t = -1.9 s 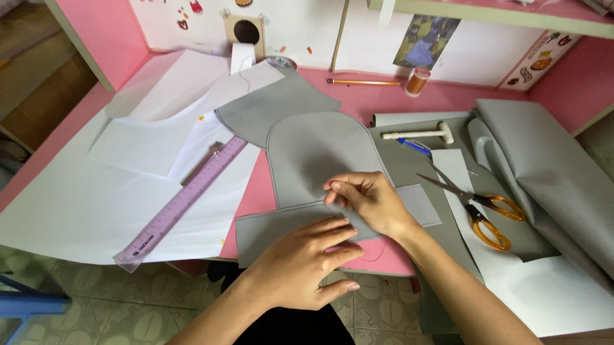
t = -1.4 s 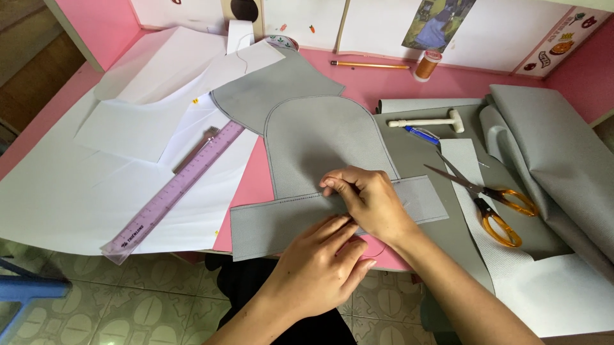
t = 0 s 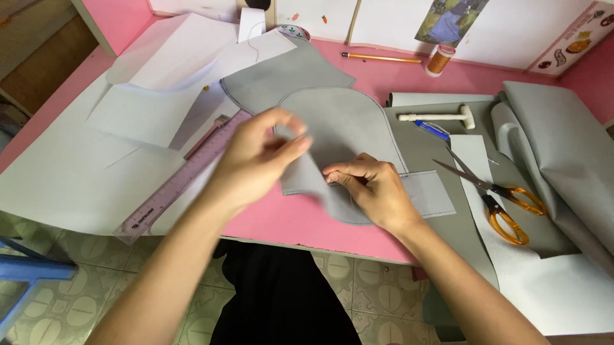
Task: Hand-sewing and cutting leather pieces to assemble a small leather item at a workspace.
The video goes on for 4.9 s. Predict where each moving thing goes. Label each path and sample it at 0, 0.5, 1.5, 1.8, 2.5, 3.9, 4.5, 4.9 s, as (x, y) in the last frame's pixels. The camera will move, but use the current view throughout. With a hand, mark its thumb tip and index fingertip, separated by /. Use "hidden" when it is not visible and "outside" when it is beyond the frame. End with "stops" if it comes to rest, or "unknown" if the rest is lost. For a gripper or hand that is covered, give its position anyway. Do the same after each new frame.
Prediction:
gray rounded leather panel with sewn-on strip: (338, 153) (338, 151) (341, 150) (342, 145) (396, 179) (360, 221) (358, 223) (354, 225)
orange-handled scissors: (489, 192) (489, 192) (489, 192) (489, 192) (489, 192) (494, 194) (502, 187) (406, 218)
left hand: (309, 143)/(303, 138) (304, 195)/(311, 186) (312, 169)/(312, 178) (317, 168)/(365, 170) (360, 161)/(343, 160) (328, 187)/(309, 177) (328, 178)/(319, 160) (330, 181)/(318, 160)
right hand: (334, 175)/(323, 173) (353, 183)/(353, 184) (356, 183)/(352, 181) (372, 182)/(359, 184) (517, 85)/(490, 88) (515, 198)/(502, 173) (507, 207)/(495, 182) (425, 236)/(405, 204)

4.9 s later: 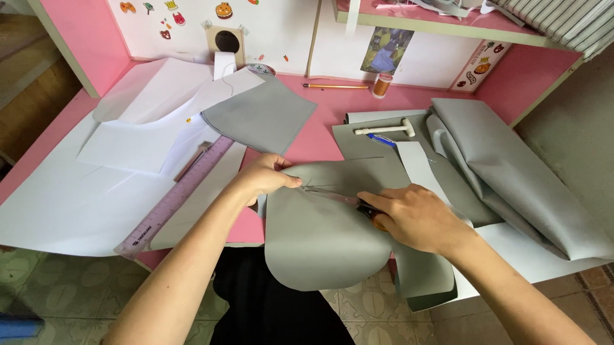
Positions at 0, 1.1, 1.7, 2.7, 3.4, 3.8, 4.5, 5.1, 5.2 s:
gray rounded leather panel with sewn-on strip: (326, 220) (327, 218) (327, 218) (329, 221) (324, 209) (348, 117) (332, 175) (324, 175) (324, 173)
orange-handled scissors: (365, 206) (388, 185) (436, 174) (435, 185) stops
sewing needle with thread: hidden hidden hidden (357, 168) (490, 122) (546, 63) (435, 99) (334, 190) (334, 190)
left hand: (302, 185)/(291, 170) (297, 187)/(282, 168) (299, 189)/(289, 170) (298, 188)/(292, 169) (297, 163)/(286, 165) (307, 127)/(324, 134) (312, 251)/(307, 240) (308, 219)/(292, 210) (306, 211)/(292, 211)
right hand: (379, 216)/(362, 195) (392, 193)/(384, 179) (445, 181)/(449, 166) (362, 165)/(363, 167) (493, 122)/(496, 118) (570, 80)/(561, 63) (444, 115)/(436, 101) (330, 186)/(327, 180) (331, 184)/(328, 180)

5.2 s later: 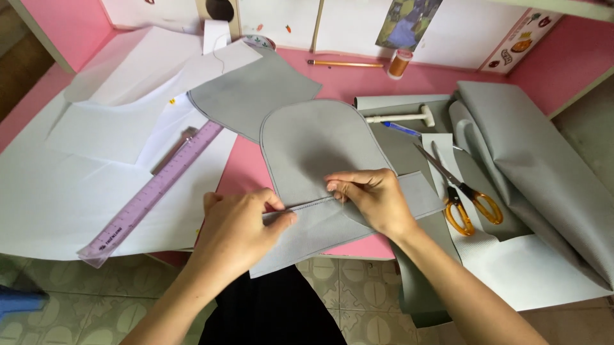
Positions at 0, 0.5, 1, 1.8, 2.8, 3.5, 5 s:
gray rounded leather panel with sewn-on strip: (321, 172) (321, 176) (320, 175) (324, 175) (322, 178) (324, 178) (331, 165)
left hand: (296, 219)/(282, 216) (286, 213)/(280, 215) (285, 212)/(281, 213) (283, 209)/(287, 193) (277, 218)/(281, 199) (279, 216)/(282, 198) (312, 206)/(313, 200)
right hand: (330, 185)/(326, 180) (327, 189)/(321, 184) (326, 189)/(320, 185) (328, 192)/(315, 187) (328, 191)/(324, 190) (329, 191)/(326, 191) (342, 197)/(340, 193)

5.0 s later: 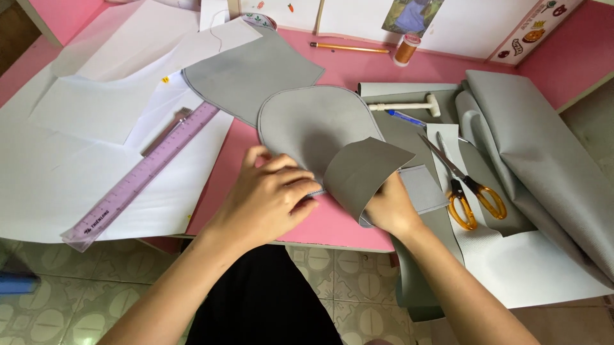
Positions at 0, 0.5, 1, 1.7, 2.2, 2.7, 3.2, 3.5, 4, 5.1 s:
gray rounded leather panel with sewn-on strip: (336, 153) (334, 152) (333, 152) (332, 150) (353, 142) (336, 147) (365, 114) (331, 118) (323, 125) (322, 123)
sewing needle with thread: hidden hidden hidden hidden hidden (343, 176) (459, 128) (344, 134) (331, 141) (328, 139)
left hand: (314, 196)/(315, 190) (305, 193)/(307, 195) (306, 191)/(306, 195) (313, 166)/(316, 175) (322, 162)/(383, 176) (317, 181)/(315, 189) (312, 147)/(295, 150) (307, 150)/(298, 143) (316, 150)/(285, 155) (316, 149)/(282, 153)
right hand: (345, 188)/(344, 183) (350, 191)/(341, 184) (354, 190)/(336, 182) (363, 188)/(334, 177) (373, 188)/(333, 174) (344, 173)/(341, 175) (493, 108)/(479, 122) (356, 134)/(350, 137) (347, 147)/(346, 149) (348, 145)/(345, 147)

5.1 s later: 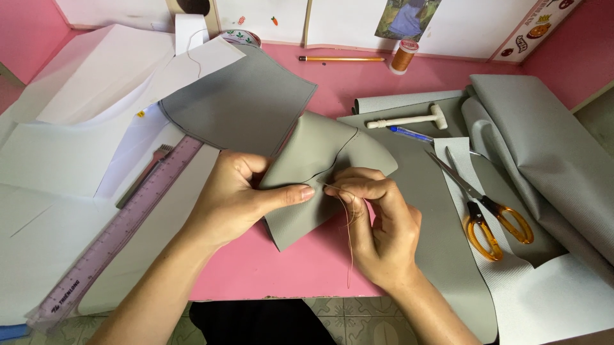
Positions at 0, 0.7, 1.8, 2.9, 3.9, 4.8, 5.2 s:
gray rounded leather panel with sewn-on strip: (317, 165) (317, 166) (317, 160) (311, 169) (309, 171) stops
sewing needle with thread: (325, 186) (324, 185) (329, 194) (322, 206) (320, 191) stops
left hand: (312, 192)/(273, 201) (311, 193)/(266, 201) (326, 194)/(316, 167) (310, 203)/(301, 187) (302, 189)/(297, 182) (303, 181)/(276, 198) (304, 181)/(270, 200)
right hand: (351, 193)/(347, 195) (349, 194)/(344, 195) (330, 194)/(322, 193) (323, 209)/(327, 204) (332, 202)/(324, 192) stops

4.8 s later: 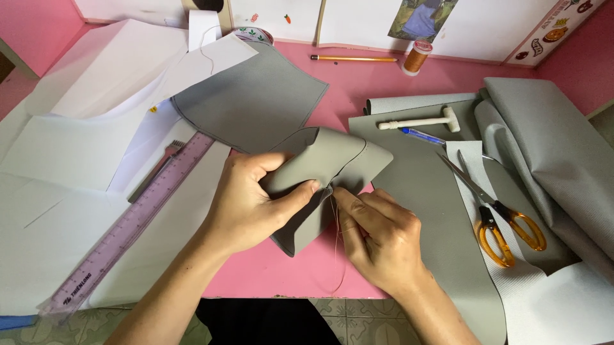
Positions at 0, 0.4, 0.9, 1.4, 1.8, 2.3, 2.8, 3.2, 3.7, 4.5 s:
gray rounded leather panel with sewn-on strip: (321, 172) (323, 173) (323, 171) (323, 171) (326, 169) (335, 161) (330, 167) (323, 169) (331, 170) (372, 168)
sewing needle with thread: (331, 190) (331, 190) (331, 190) (332, 188) (335, 185) (359, 199) (357, 213) (343, 211) (349, 215) hidden
left hand: (316, 180)/(290, 196) (317, 180)/(283, 198) (316, 178)/(292, 197) (316, 177)/(294, 195) (318, 181)/(323, 179) (353, 205)/(349, 197) (321, 208)/(350, 194) (318, 209)/(339, 202) (318, 208)/(338, 200) (319, 149)/(344, 154)
right hand: (345, 203)/(335, 191) (344, 201)/(337, 190) (343, 203)/(335, 191) (342, 201)/(335, 192) (347, 200)/(336, 188) (359, 193)/(350, 197) (347, 198)/(339, 211) (340, 202)/(332, 204) (335, 199)/(327, 212) (422, 172)/(436, 161)

